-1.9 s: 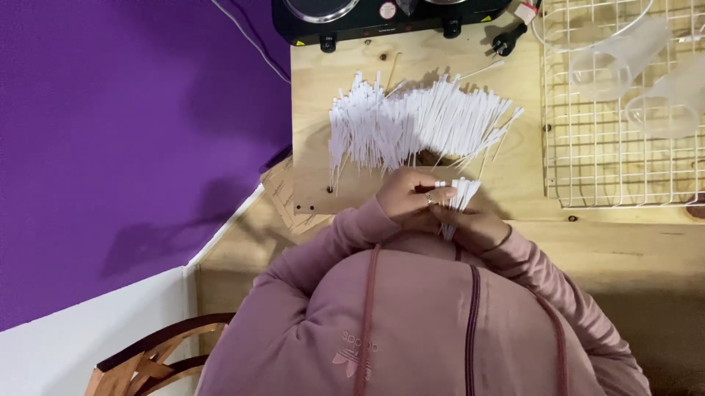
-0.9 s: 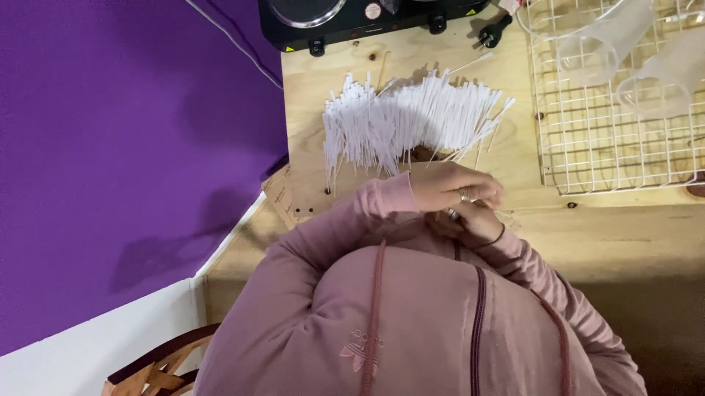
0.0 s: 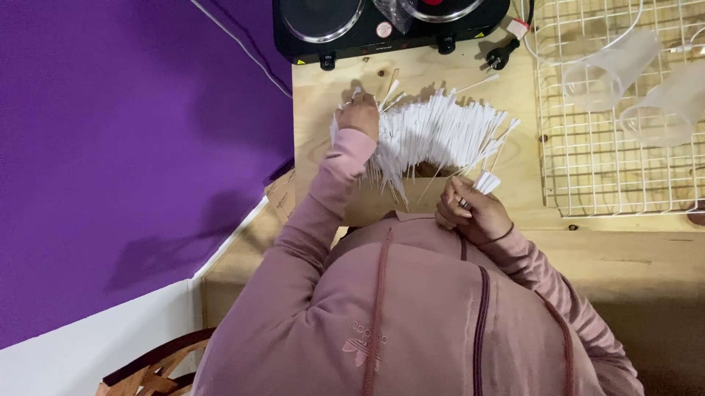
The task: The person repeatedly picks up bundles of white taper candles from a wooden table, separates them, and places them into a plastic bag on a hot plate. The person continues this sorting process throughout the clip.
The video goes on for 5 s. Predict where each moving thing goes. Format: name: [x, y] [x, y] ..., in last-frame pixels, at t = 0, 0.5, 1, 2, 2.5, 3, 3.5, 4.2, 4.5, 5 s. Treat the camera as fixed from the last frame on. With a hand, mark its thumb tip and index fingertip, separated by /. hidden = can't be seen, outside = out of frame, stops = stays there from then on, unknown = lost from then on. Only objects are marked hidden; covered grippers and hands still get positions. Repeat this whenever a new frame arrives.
bundle of thin white candles: [480, 188] [483, 173] [483, 181] [478, 198] [495, 216] [506, 227] [504, 224] [506, 224] stops
left hand: [372, 105]/[367, 104] [448, 193]/[444, 183] [389, 100]/[386, 97] [470, 90]/[468, 90] [485, 86]/[485, 88] [498, 99]/[494, 96] [490, 91]/[498, 89] [484, 92]/[497, 84] [479, 90]/[493, 86] [486, 84]/[497, 83]
right hand: [455, 177]/[446, 201] [464, 165]/[454, 170] [474, 156]/[455, 169] [459, 185]/[443, 198] [477, 205]/[462, 215] [486, 215]/[473, 225] [482, 211]/[470, 222] [485, 211]/[474, 221] stops

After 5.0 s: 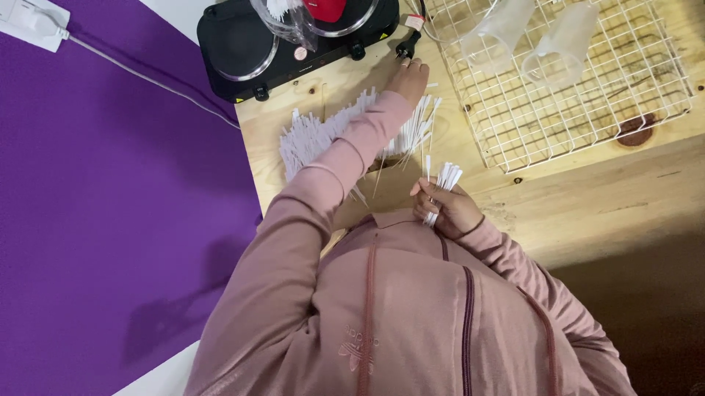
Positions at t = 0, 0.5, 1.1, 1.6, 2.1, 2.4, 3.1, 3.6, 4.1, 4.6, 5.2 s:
bundle of thin white candles: [443, 188] [443, 189] [438, 191] [439, 191] [462, 196] [464, 198] [461, 198] [442, 188] [397, 183] [369, 180] [377, 174]
single thin white candle: [431, 86] [431, 86] [431, 86] hidden hidden hidden hidden [445, 175] hidden hidden hidden
left hand: [411, 77]/[422, 73] [391, 82]/[406, 78] [401, 76]/[407, 72] [422, 84]/[441, 72] [432, 90]/[428, 89] [425, 91]/[428, 85] [435, 85]/[436, 82] [432, 151]/[436, 139] [383, 169]/[387, 160] [290, 151]/[277, 143] [301, 150]/[301, 152]
right hand: [422, 181]/[413, 193] [423, 182]/[414, 194] [418, 184]/[410, 196] [419, 184]/[412, 196] [443, 184]/[430, 192] [446, 187]/[432, 194] [442, 185]/[431, 197] [430, 173]/[418, 180] [381, 178]/[373, 196] [354, 189]/[373, 204] [361, 179]/[375, 197]

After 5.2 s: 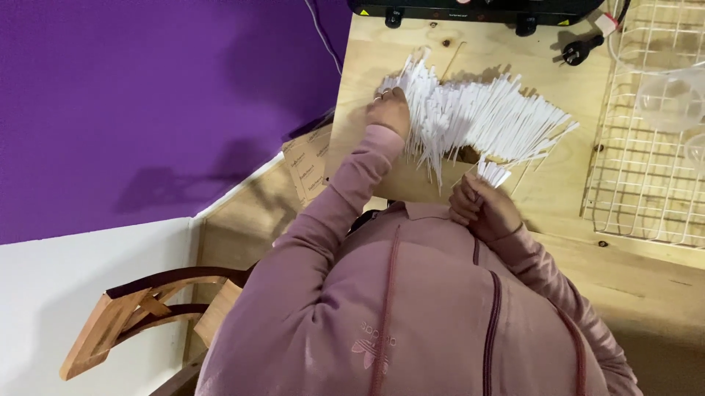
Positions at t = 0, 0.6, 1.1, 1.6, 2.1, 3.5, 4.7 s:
bundle of thin white candles: [490, 177] [505, 171] [499, 182] [479, 180] [520, 162] [486, 172] [483, 177]
left hand: [399, 102]/[396, 104] [469, 163]/[469, 163] [476, 150]/[469, 133] [504, 130]/[520, 163] [447, 123]/[444, 120] [459, 125]/[447, 139] [526, 148]/[542, 191]
right hand: [469, 173]/[473, 198] [483, 156]/[473, 165] [504, 158]/[496, 179] [474, 164]/[468, 181] [525, 143]/[502, 175] [469, 153]/[445, 154] [453, 183]/[447, 176]

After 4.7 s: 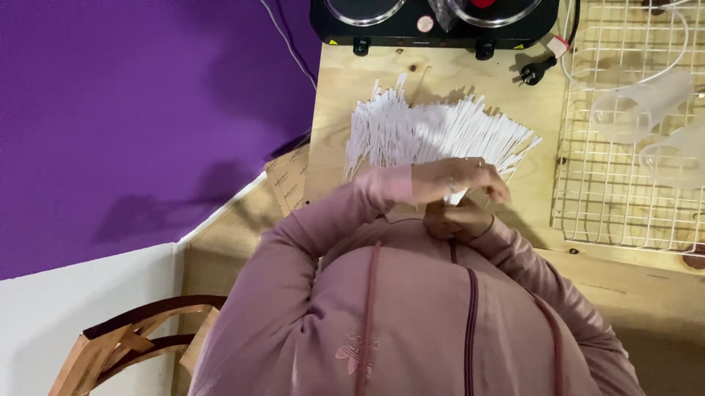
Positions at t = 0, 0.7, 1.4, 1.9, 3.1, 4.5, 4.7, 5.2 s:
bundle of thin white candles: [455, 197] [443, 180] [431, 163] outside hidden hidden hidden hidden
bundle of thin white candles: hidden hidden hidden hidden hidden [399, 67] [428, 96] [464, 144]
left hand: [484, 178]/[506, 213] [475, 196]/[460, 193] [427, 143]/[423, 144] [346, 183]/[350, 184] [345, 174]/[343, 179] [395, 71]/[385, 56] [425, 103]/[427, 100] [415, 142]/[412, 139]
right hand: [429, 201]/[424, 194] [435, 205]/[440, 216] [436, 173]/[432, 166] outside unknown

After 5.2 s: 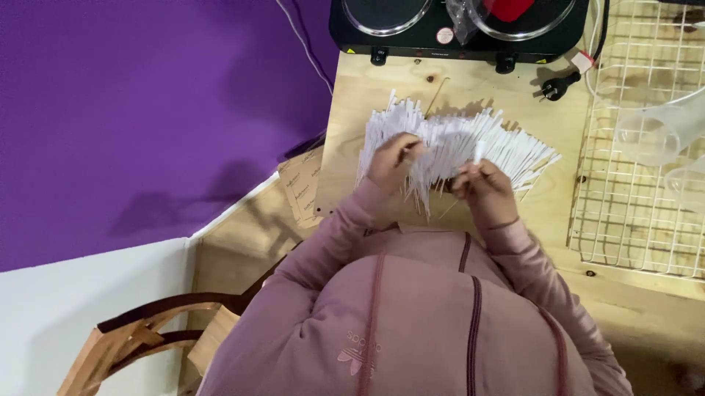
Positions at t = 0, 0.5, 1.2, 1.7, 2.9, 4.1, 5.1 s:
bundle of thin white candles: [478, 157] [570, 199] [522, 201] [520, 213] [459, 199] [475, 195] [460, 215]
left hand: [427, 152]/[425, 150] [460, 193]/[450, 199] [454, 185]/[455, 188] [406, 93]/[385, 89] [458, 178]/[456, 164] [379, 148]/[365, 142] [420, 168]/[421, 172]
right hand: [472, 164]/[464, 171] [550, 199]/[543, 202] [511, 191]/[496, 202] [523, 201]/[504, 210] [454, 188]/[435, 201] [458, 195]/[470, 221] [453, 188]/[431, 191]

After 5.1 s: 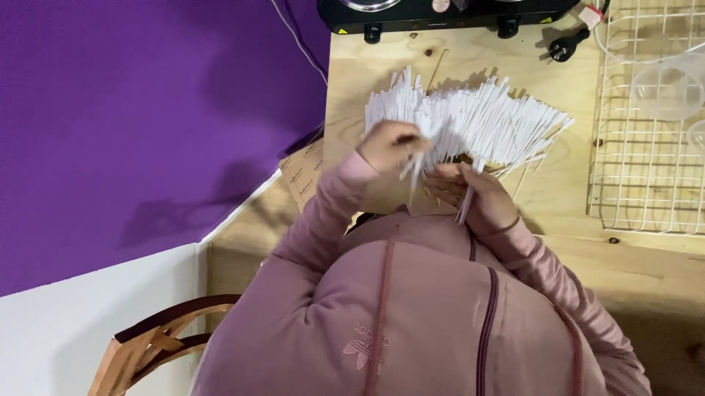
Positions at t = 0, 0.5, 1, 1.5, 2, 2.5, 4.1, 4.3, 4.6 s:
bundle of thin white candles: [470, 191] [475, 187] [472, 184] [464, 186] [462, 185] [436, 176] hidden hidden hidden
left hand: [424, 146]/[425, 151] [469, 170]/[459, 167] [471, 90]/[496, 87] [471, 155]/[515, 175] [483, 199]/[480, 191] [448, 150]/[434, 156] [356, 135]/[360, 140] [358, 148]/[355, 147] [371, 147]/[358, 147]
right hand: [461, 164]/[438, 170] [480, 158]/[466, 162] [472, 158]/[452, 162] [441, 189]/[449, 190] [439, 217]/[445, 221] [445, 172]/[433, 166] unknown

